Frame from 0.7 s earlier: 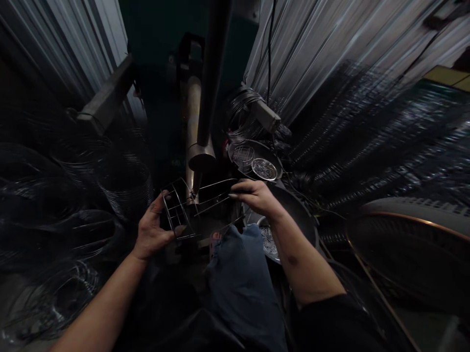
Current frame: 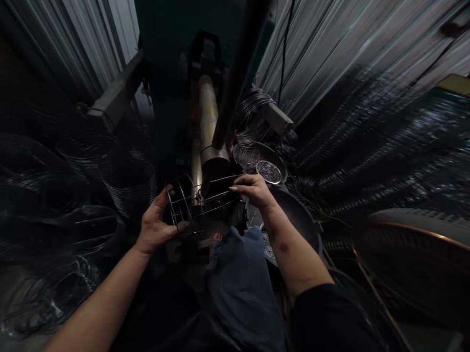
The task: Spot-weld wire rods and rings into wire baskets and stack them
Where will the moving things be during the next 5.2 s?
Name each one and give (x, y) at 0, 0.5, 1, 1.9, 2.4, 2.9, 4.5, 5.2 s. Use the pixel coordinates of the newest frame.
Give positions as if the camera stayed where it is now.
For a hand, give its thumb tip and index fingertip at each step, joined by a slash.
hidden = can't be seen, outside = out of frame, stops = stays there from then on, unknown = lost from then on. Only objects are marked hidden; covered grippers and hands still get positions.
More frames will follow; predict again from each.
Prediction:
wire basket frame: (200, 200) (200, 200) (202, 200) (202, 200) (194, 257) (198, 290) (184, 257) (199, 234)
left hand: (187, 222)/(169, 187) (190, 218)/(170, 183) (192, 217)/(173, 183) (192, 216)/(176, 184) (174, 263)/(167, 247) (178, 308)/(188, 276) (174, 277)/(159, 253) (194, 255)/(171, 222)
right hand: (231, 189)/(233, 188) (231, 185)/(234, 184) (232, 184)/(234, 183) (230, 184)/(234, 184) (204, 307)/(204, 296) (200, 260)/(201, 263) (206, 237)/(206, 230) (219, 212)/(221, 210)

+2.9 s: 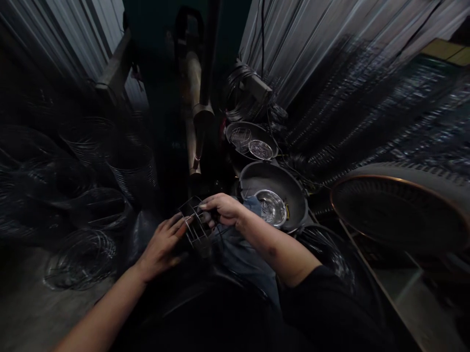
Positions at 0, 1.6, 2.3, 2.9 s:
wire basket frame: (200, 230) (186, 206) (197, 190) (198, 181)
left hand: (185, 248)/(191, 219) (180, 226)/(166, 205) (195, 207)/(173, 181) (195, 200)/(174, 174)
right hand: (199, 208)/(200, 209) (202, 188)/(202, 186) (212, 172)/(214, 171) (213, 158)/(217, 164)

